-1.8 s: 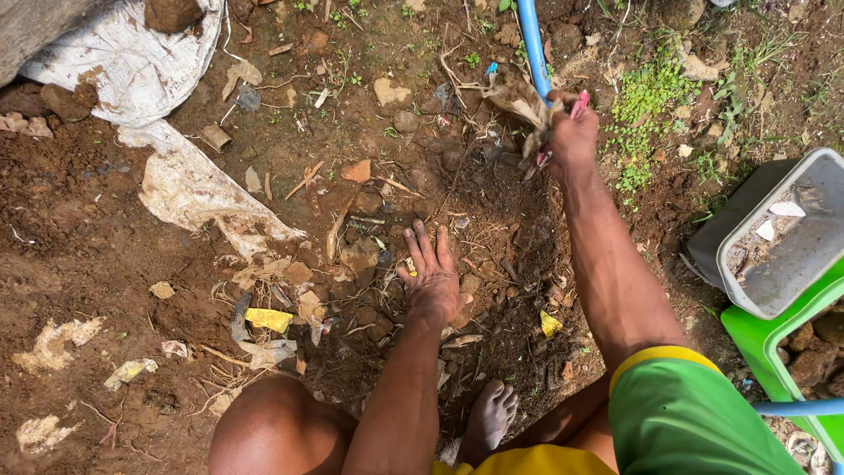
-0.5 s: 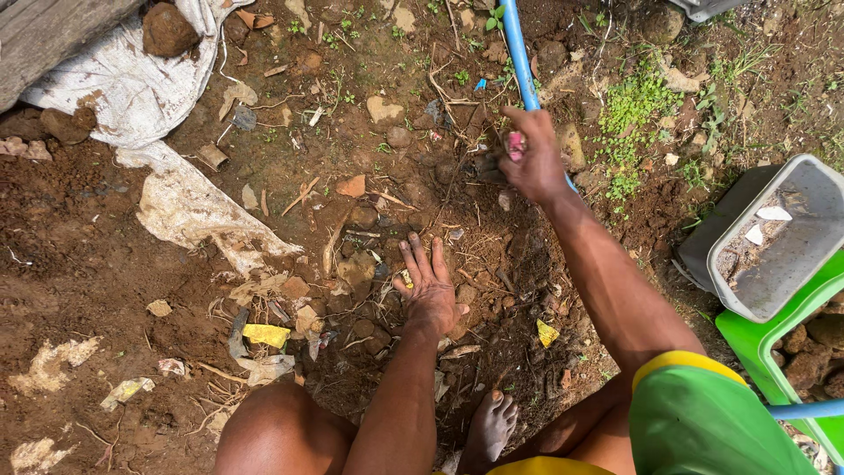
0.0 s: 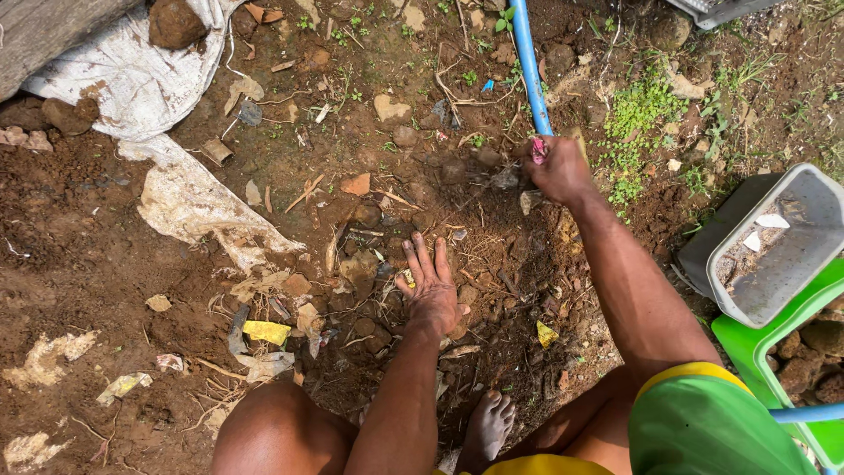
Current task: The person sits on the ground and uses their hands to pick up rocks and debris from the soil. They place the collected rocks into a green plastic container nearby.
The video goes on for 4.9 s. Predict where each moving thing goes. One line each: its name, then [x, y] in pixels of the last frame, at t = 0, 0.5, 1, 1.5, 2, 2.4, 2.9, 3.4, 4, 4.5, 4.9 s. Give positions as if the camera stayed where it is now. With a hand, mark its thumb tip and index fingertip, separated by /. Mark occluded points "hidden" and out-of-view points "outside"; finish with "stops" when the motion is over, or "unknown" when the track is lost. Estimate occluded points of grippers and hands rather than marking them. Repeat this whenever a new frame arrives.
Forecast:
pink-handled tool: [538, 150] [516, 179] [447, 117] hidden hidden hidden hidden hidden hidden hidden hidden
handful of dark rocks: hidden hidden hidden hidden hidden hidden [473, 206] [399, 155] [376, 138] [668, 258] hidden
left hand: [467, 309]/[435, 238] [467, 307]/[434, 237] [465, 307]/[433, 236] [466, 307]/[433, 235] [463, 310]/[426, 239] [467, 306]/[428, 237] [468, 308]/[430, 237] [466, 310]/[430, 240] [483, 306]/[446, 241] [485, 306]/[437, 233] [466, 292]/[443, 219]
right hand: [527, 163]/[520, 157] [503, 182]/[515, 182] [450, 136]/[452, 122] outside [510, 164]/[514, 134] [517, 183]/[507, 168] [476, 221]/[478, 197] [397, 175]/[399, 152] [393, 158]/[376, 130] [680, 255]/[689, 241] [804, 320]/[793, 306]

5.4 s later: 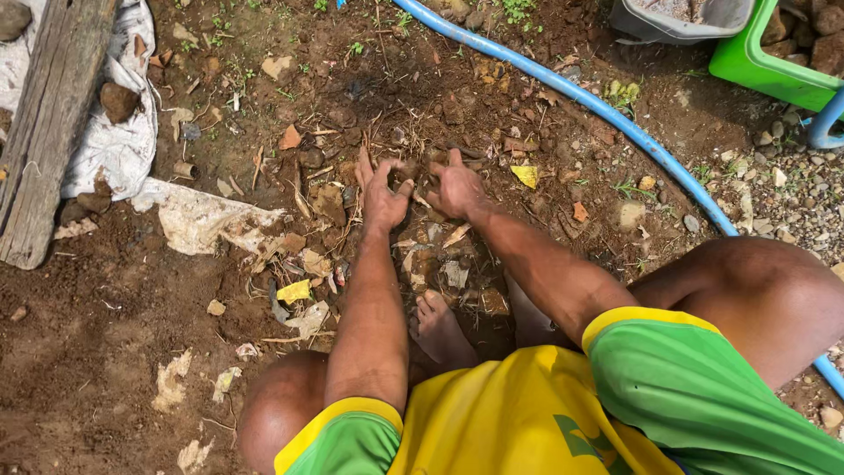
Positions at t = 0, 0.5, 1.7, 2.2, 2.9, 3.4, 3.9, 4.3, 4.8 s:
handful of brown rocks: hidden hidden [405, 188] [397, 191] [387, 195] [395, 198] [403, 201] [515, 146] hidden
left hand: [409, 188]/[402, 169] [331, 165]/[329, 149] [353, 229]/[346, 230] [382, 258]/[346, 235] [351, 218]/[351, 217] [373, 237]/[371, 200] [381, 217]/[364, 201] [387, 195]/[377, 201] [399, 207]/[392, 219]
right hand: [435, 196]/[435, 171] [436, 198]/[441, 189] [377, 169]/[377, 163] [373, 237]/[368, 210] [382, 202]/[378, 179] [394, 220]/[393, 196] [395, 208]/[402, 194] [551, 101]/[518, 107] outside/[805, 68]

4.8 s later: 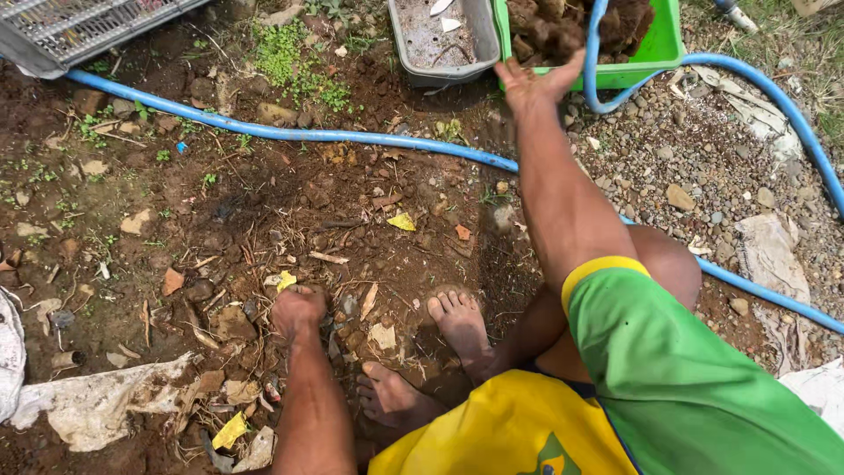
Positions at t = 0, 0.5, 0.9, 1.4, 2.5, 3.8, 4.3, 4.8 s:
handful of brown stones and dirt clods: hidden hidden [309, 269] [368, 259] [403, 214] hidden hidden hidden
left hand: [313, 285]/[310, 299] [309, 280]/[294, 277] [281, 258]/[294, 247] [311, 253]/[309, 241] [359, 223]/[362, 229] [306, 259]/[299, 251] [295, 267]/[287, 260] [288, 274]/[280, 271]
right hand: [581, 40]/[542, 53] [320, 260]/[322, 262] [319, 225]/[299, 247] [375, 226]/[354, 229] [421, 196]/[404, 196] [422, 234]/[424, 236] [402, 248]/[398, 238] [396, 213]/[398, 193]

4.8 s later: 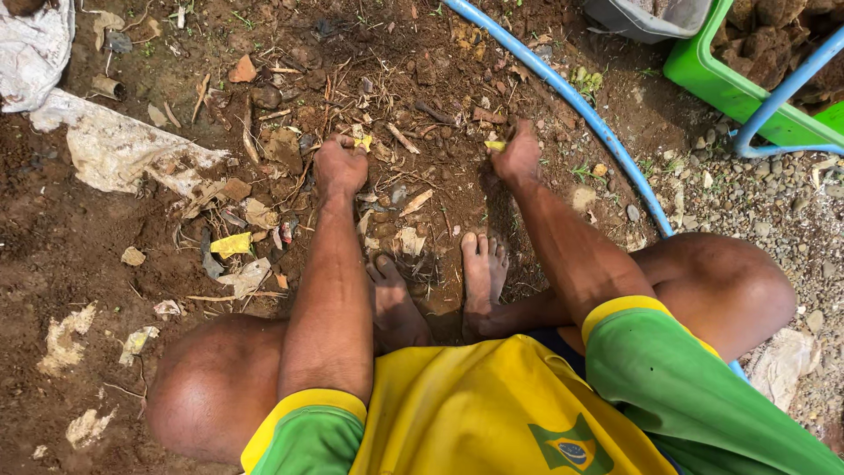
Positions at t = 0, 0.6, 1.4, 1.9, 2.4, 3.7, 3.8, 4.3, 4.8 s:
handful of stones and dry debris: hidden hidden hidden hidden hidden [351, 217] [358, 200] [374, 204] [383, 235]
yellow leaf: [494, 145] hidden hidden hidden [336, 176] stops
left hand: [361, 152]/[354, 145] [362, 160]/[356, 152] [313, 173]/[303, 157] [262, 239]/[232, 234] [266, 244]/[247, 228] [227, 234]/[207, 231] [212, 240]/[206, 235] [237, 233]/[221, 218] [309, 232]/[301, 223]
right hand: [493, 149]/[506, 130] [496, 159]/[489, 157] [433, 166]/[427, 147] [361, 153]/[354, 143] [375, 206]/[363, 206] [360, 213]/[351, 215] [358, 187]/[344, 197] [353, 198]/[346, 199] [387, 238]/[381, 239]

